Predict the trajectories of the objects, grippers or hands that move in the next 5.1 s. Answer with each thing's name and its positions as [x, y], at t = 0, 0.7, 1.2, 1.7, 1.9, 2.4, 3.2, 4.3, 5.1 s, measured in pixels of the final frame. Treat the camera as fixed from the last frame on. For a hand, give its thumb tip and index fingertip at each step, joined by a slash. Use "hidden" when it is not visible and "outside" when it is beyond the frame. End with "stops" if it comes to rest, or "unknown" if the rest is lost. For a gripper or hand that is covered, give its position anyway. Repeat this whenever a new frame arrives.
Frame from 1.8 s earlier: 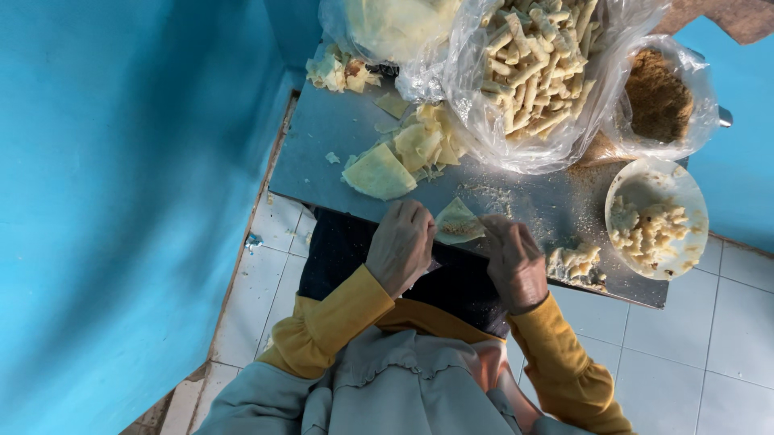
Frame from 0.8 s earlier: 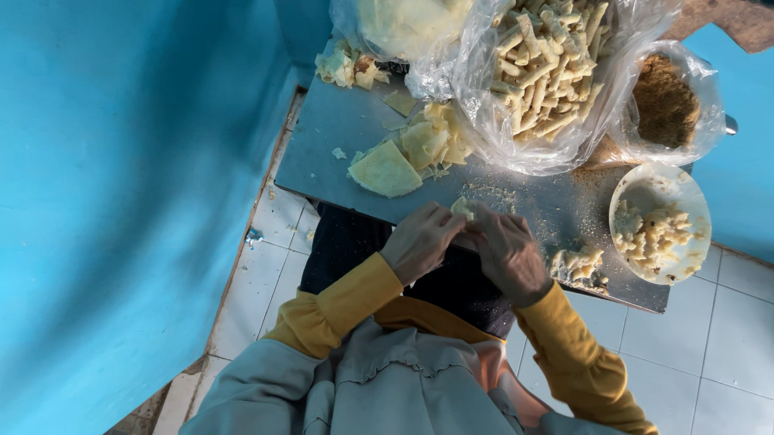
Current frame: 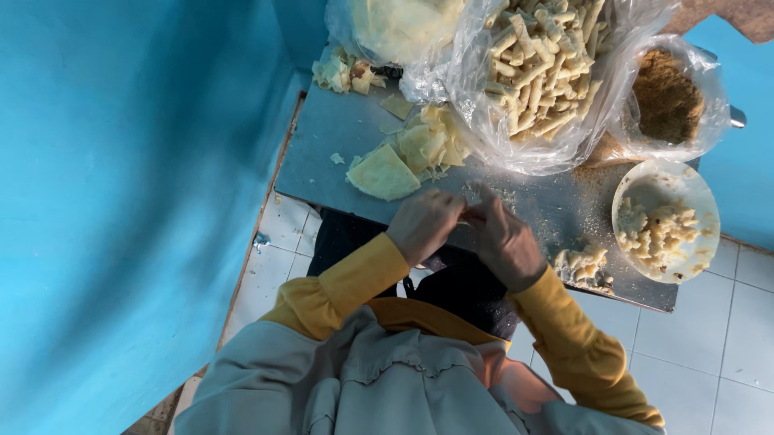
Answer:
thin pale triangular pastry wrapper: hidden hidden hidden hidden hidden [381, 163] [475, 223] [465, 218] [492, 232]
left hand: [449, 220]/[454, 211] [447, 222]/[450, 208] [446, 243]/[443, 213] [375, 173]/[370, 146] [374, 173]/[373, 158] [370, 177]/[361, 149] [454, 244]/[457, 232] [454, 212]/[461, 203] [478, 213]/[480, 205]
right hand: [468, 218]/[476, 178] [473, 218]/[481, 184] [472, 241]/[475, 200] [508, 158]/[524, 128] [520, 93]/[524, 58] [399, 169]/[406, 141] [517, 238]/[516, 214] [473, 233]/[478, 212] [513, 218]/[513, 185]

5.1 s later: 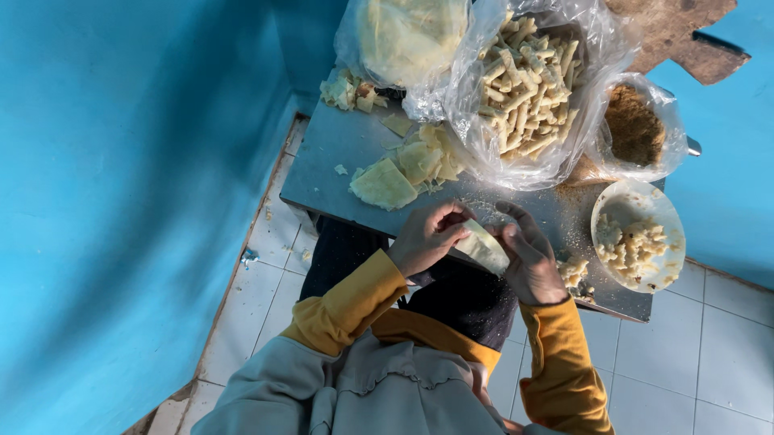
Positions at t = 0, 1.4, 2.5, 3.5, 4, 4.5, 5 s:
thin pale triangular pastry wrapper: [483, 247] [493, 233] [468, 237] stops
left hand: [470, 228]/[471, 221] [491, 256]/[477, 248] [444, 258]/[454, 241] [446, 261]/[450, 252] [443, 262]/[447, 254] [442, 262]/[446, 250] [439, 246]/[433, 237]
right hand: [503, 233]/[501, 204] [504, 255]/[532, 225] [501, 243]/[490, 226] [502, 245]/[479, 222] [624, 167]/[610, 153] [602, 150]/[621, 123] [513, 228]/[518, 188]

